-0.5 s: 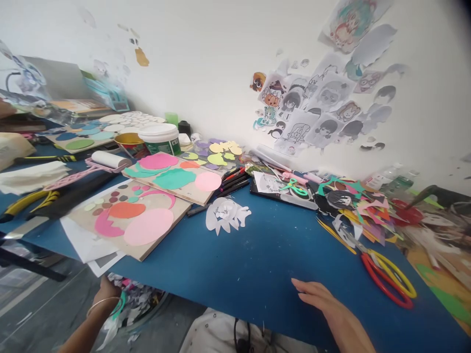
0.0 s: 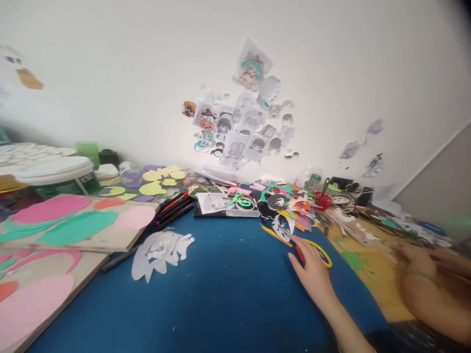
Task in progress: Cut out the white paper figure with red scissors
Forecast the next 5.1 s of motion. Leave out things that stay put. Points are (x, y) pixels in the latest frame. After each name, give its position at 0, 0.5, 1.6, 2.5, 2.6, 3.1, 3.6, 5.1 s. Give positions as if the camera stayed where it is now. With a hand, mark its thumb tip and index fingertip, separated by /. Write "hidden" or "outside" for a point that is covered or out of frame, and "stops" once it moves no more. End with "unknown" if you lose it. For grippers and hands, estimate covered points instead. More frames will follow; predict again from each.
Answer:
red and yellow scissors: (303, 250) (303, 250) (303, 247) (263, 214) (264, 216) (260, 222) (254, 225) (254, 237)
white paper piece with cut-out holes: (282, 227) (283, 220) (239, 229) (237, 215) (240, 220) (237, 228) (236, 224) (227, 228)
right hand: (291, 253)/(290, 239) (289, 222)/(283, 222) (306, 252)/(302, 239) (255, 207)/(253, 200) (260, 208)/(256, 202) (246, 221)/(250, 206) (241, 225)/(246, 209) (242, 235)/(235, 221)

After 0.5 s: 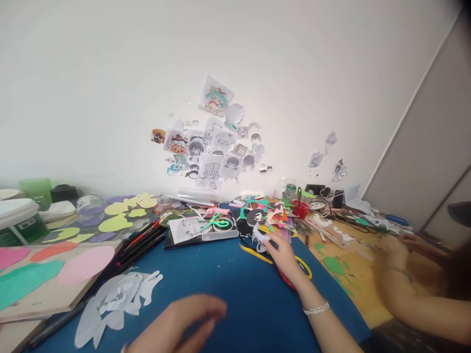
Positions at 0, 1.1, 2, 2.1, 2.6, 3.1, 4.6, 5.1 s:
red and yellow scissors: (286, 269) (283, 264) (236, 235) (236, 237) (234, 245) (228, 248) (224, 264) (226, 270)
white paper piece with cut-out holes: (261, 237) (215, 255) (212, 240) (214, 245) (212, 255) (210, 250) (198, 257) (207, 257)
left hand: (204, 320)/(211, 302) (210, 242)/(209, 241) (204, 235)/(203, 234) (206, 237)/(206, 235) (204, 236)/(210, 236) (208, 237)/(210, 248) (206, 237)/(205, 249) (210, 238)/(207, 257)
right hand: (266, 239)/(261, 240) (287, 268)/(282, 254) (227, 229)/(228, 221) (232, 229)/(230, 223) (220, 246)/(225, 228) (214, 251)/(221, 232) (212, 264)/(206, 248) unknown

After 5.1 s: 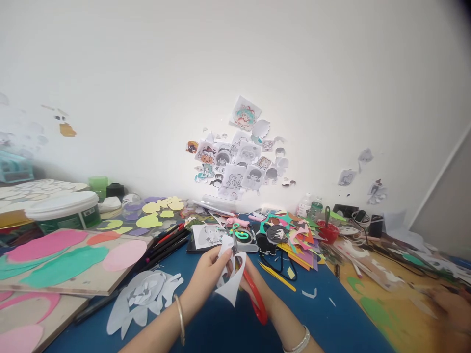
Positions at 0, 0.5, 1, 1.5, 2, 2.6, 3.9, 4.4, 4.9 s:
white paper piece with cut-out holes: (230, 267) (234, 270) (235, 268) (236, 265) (235, 265) (230, 272) (215, 272) (211, 281) (205, 284)
left hand: (234, 247)/(230, 267) (229, 245)/(230, 268) (232, 246)/(230, 268) (231, 247)/(231, 266) (230, 245)/(225, 261) (225, 247)/(225, 260) (219, 256)/(212, 264) (217, 262)/(209, 271) (215, 267)/(205, 276)

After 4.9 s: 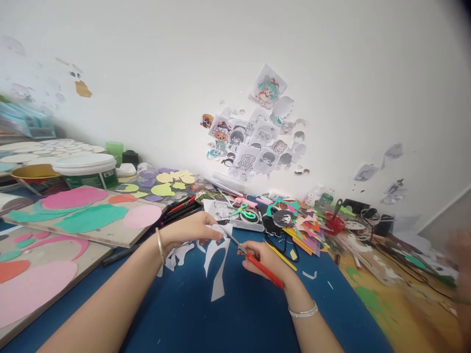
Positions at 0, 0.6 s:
white paper piece with cut-out holes: (216, 251) (209, 227)
left hand: (227, 238)/(216, 244) (215, 223)/(208, 229)
right hand: (244, 265)/(238, 258) (257, 270)/(249, 245)

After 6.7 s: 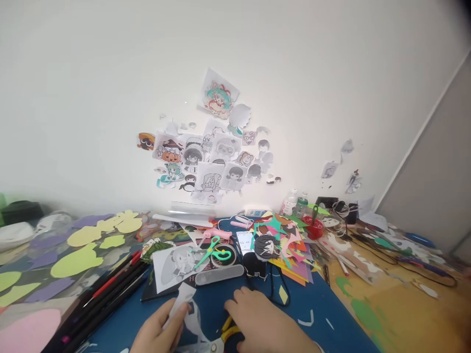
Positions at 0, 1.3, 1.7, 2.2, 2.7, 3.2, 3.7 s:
red and yellow scissors: (227, 336) hidden (230, 305) (220, 307) (233, 308) (223, 315) (212, 313)
white paper piece with cut-out holes: hidden (178, 305) (187, 310) (193, 319) (198, 309) (202, 302) (192, 293)

